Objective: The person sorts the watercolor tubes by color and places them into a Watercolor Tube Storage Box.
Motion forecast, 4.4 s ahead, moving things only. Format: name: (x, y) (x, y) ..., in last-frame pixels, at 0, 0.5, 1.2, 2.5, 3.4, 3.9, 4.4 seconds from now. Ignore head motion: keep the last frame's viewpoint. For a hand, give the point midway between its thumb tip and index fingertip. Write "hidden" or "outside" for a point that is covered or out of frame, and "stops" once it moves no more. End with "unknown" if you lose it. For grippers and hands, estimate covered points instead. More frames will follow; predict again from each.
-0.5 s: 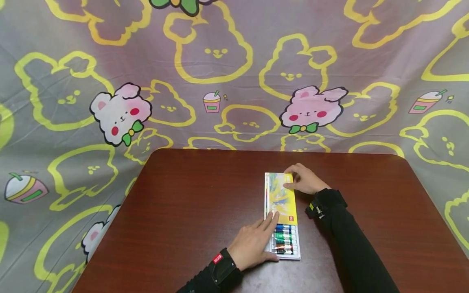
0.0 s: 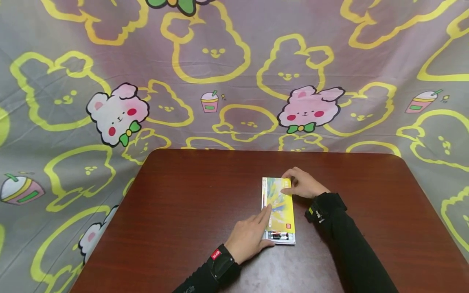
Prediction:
yellow watercolor box: (278, 205) (277, 210) (277, 210) (269, 214) (274, 214) stops
left hand: (262, 221) (262, 218) (263, 222) (247, 211) (243, 210) (243, 209) unknown
right hand: (270, 185) (270, 189) (270, 191) (262, 214) (281, 212) stops

